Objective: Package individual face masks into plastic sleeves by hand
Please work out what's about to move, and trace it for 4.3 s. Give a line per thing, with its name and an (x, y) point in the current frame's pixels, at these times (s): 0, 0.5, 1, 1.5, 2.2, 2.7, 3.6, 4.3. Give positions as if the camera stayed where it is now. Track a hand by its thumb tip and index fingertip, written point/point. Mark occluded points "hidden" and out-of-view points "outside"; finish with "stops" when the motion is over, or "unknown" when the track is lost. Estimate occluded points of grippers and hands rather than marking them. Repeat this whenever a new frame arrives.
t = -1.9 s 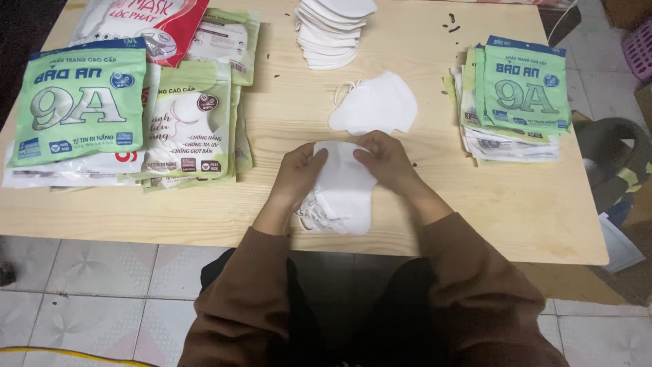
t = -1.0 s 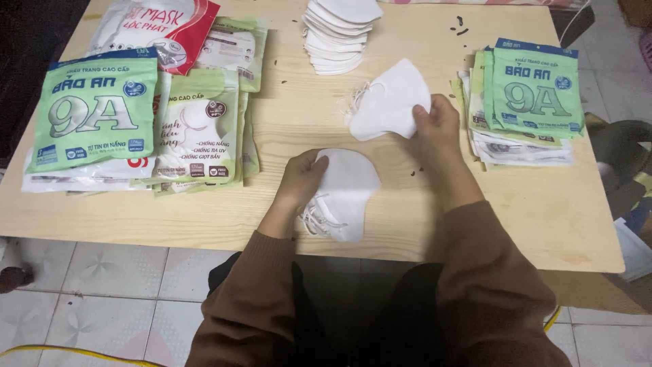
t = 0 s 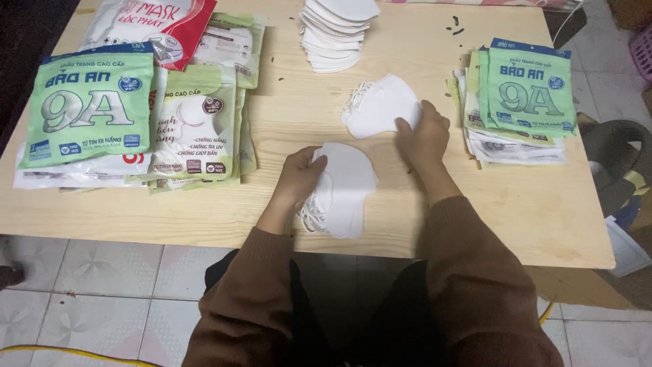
white face mask: (385, 106) (388, 104) (385, 113) (345, 183) (350, 190) (346, 203) hidden hidden
white face mask: hidden hidden hidden (388, 106) (388, 103) (375, 125) (357, 173) (340, 171)
left hand: (326, 157)/(330, 149) (324, 158)/(329, 150) (322, 158)/(328, 151) (326, 155)/(326, 142) (327, 169)/(340, 162) (324, 154)/(333, 157) (320, 149)/(320, 147) (311, 141)/(319, 137)
right hand: (400, 121)/(421, 107) (415, 116)/(422, 111) (416, 112)/(420, 108) (371, 155)/(369, 152) (410, 115)/(422, 99) (404, 124)/(407, 105) (402, 149)/(394, 146) (395, 135)/(392, 128)

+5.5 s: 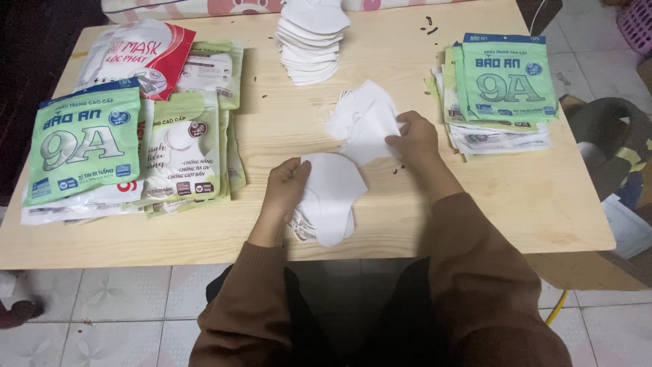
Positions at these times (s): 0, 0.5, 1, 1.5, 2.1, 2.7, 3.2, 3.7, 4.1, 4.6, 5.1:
white face mask: (371, 133) (363, 148) (332, 189) (331, 189) (331, 190) hidden hidden hidden hidden hidden hidden
white face mask: hidden hidden (368, 114) (368, 114) (372, 129) (343, 174) (335, 192) (335, 192) (337, 192) (332, 193) hidden
white face mask: hidden hidden hidden hidden hidden (365, 106) (365, 106) (370, 125) (371, 125) (385, 116) (337, 188)
left hand: (309, 165)/(315, 162) (302, 166)/(310, 164) (298, 157)/(310, 157) (308, 160)/(315, 157) (310, 165)/(308, 153) (300, 149)/(315, 159) (312, 167)/(313, 162) (311, 168)/(311, 164) (312, 165)/(315, 159) (307, 164)/(316, 161) (303, 159)/(314, 156)
right hand: (388, 138)/(398, 122) (370, 140)/(371, 129) (339, 168)/(339, 159) (352, 142)/(354, 142) (390, 132)/(398, 114) (355, 162)/(350, 132) (368, 136)/(367, 121) (383, 129)/(405, 111) (389, 127)/(401, 113) (411, 94)/(417, 79) (349, 158)/(343, 150)

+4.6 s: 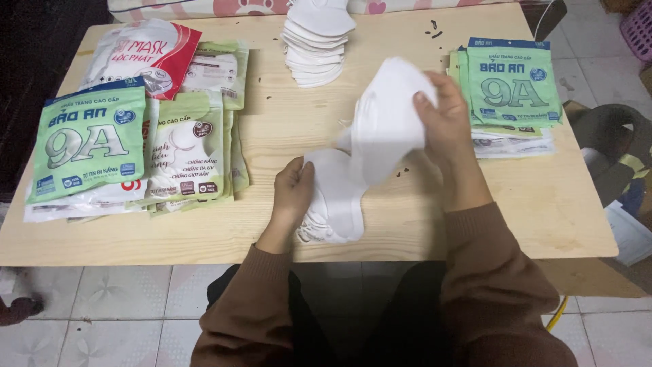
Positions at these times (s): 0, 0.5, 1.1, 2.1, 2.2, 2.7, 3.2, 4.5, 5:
white face mask: (389, 117) (340, 188) (338, 190) (338, 194) (339, 193) (342, 197) hidden (368, 127) (359, 130)
white face mask: hidden (382, 123) (382, 123) (372, 129) (372, 128) (368, 130) (346, 180) (294, 164) (318, 185)
stack of white face masks: (332, 202) (332, 203) (333, 203) (333, 202) (333, 201) (337, 204) (337, 208) (363, 141) (360, 142)
left hand: (309, 164)/(318, 161) (306, 160)/(317, 156) (308, 163)/(318, 162) (315, 171)/(316, 159) (316, 173)/(313, 155) (319, 178)/(326, 167) (303, 151)/(323, 172) (265, 152)/(267, 145) (293, 157)/(304, 155)
right hand: (415, 96)/(421, 81) (352, 159)/(346, 150) (349, 155)/(348, 150) (391, 129)/(406, 115) (392, 132)/(409, 113) (392, 130)/(391, 125) (361, 160)/(360, 152) (363, 177)/(343, 157) (365, 145)/(382, 100)

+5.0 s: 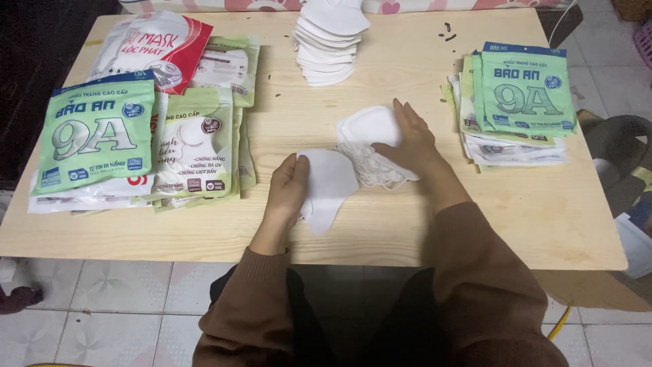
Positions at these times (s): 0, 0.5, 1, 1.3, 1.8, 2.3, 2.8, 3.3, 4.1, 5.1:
white face mask: hidden hidden hidden (386, 136) (386, 136) (380, 135) (381, 131) (384, 131) (327, 161) (326, 179)
white face mask: (371, 133) (372, 132) (388, 130) (334, 167) (330, 179) (322, 175) (318, 176) (306, 169) hidden hidden
left hand: (301, 157)/(313, 155) (301, 160)/(314, 161) (291, 156)/(302, 153) (295, 154)/(309, 148) (306, 156)/(316, 152) (296, 154)/(305, 148) (295, 155)/(304, 150) (283, 152)/(292, 148) (280, 149)/(292, 142) (291, 147)/(311, 152)
right hand: (374, 147)/(394, 103) (378, 150)/(403, 100) (384, 127)/(394, 113) (334, 161)/(343, 147) (323, 175)/(335, 158) (392, 135)/(420, 108) (407, 124)/(415, 110) (413, 112)/(418, 104) (353, 146)/(355, 144) (344, 160)/(347, 148)

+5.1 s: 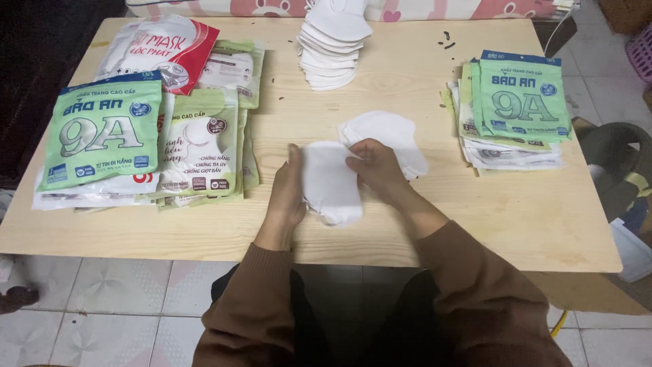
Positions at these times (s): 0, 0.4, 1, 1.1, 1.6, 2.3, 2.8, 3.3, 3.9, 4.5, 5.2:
white face mask: hidden hidden hidden hidden hidden hidden hidden hidden (384, 136) (374, 139) (367, 129)
white face mask: hidden hidden hidden hidden hidden (367, 136) (379, 138) (380, 144) (333, 176) (318, 174) (316, 175)
white face mask: (387, 136) (377, 138) (383, 134) (382, 134) (379, 134) (318, 174) (327, 180) (323, 180) hidden hidden hidden
left hand: (297, 148)/(315, 154) (301, 155)/(307, 155) (307, 158)/(313, 157) (306, 158)/(311, 156) (297, 154)/(306, 154) (295, 151)/(302, 151) (303, 155)/(311, 158) (303, 154)/(310, 158) (288, 147)/(307, 150) (300, 155)/(300, 149) (296, 154)/(298, 150)
right hand: (346, 162)/(350, 151) (394, 133)/(407, 116) (397, 134)/(409, 109) (404, 125)/(409, 114) (415, 115)/(414, 112) (386, 131)/(386, 129) (387, 142)/(417, 104) (398, 131)/(400, 120) (350, 155)/(349, 148) (388, 147)/(406, 127) (376, 137)/(384, 121)

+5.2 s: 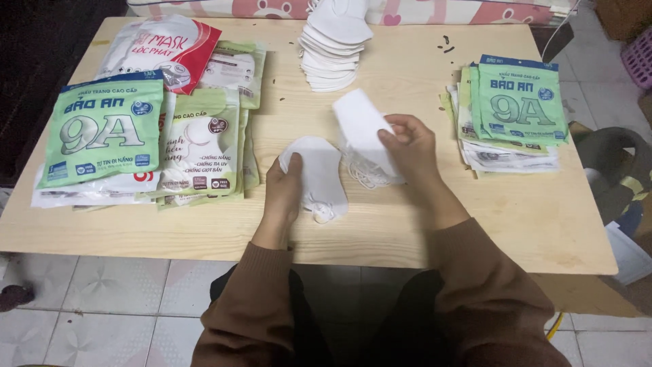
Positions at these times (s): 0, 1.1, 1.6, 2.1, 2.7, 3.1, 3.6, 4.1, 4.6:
white face mask: hidden (379, 139) (385, 122) (325, 165) (321, 169) (319, 170) hidden hidden hidden
white face mask: (367, 131) (317, 172) (315, 171) hidden hidden hidden hidden hidden hidden
white face mask: hidden hidden hidden (380, 143) (377, 137) (385, 122) (324, 164) (309, 163) (330, 179)
stack of white face masks: (373, 159) (373, 159) (373, 159) (373, 159) (373, 159) (373, 159) (373, 159) (384, 146) (398, 127)
left hand: (296, 154)/(298, 150) (303, 154)/(303, 150) (297, 153)/(299, 150) (305, 152)/(308, 152) (306, 157)/(306, 144) (303, 155)/(302, 147) (289, 149)/(300, 149) (290, 152)/(283, 145) (313, 167)/(291, 144)
right hand: (377, 138)/(384, 122) (385, 157)/(387, 144) (393, 135)/(393, 133) (331, 183)/(328, 180) (387, 152)/(390, 139) (400, 135)/(399, 130) (340, 174)/(334, 167) (360, 179)/(356, 169) (345, 180)/(340, 144)

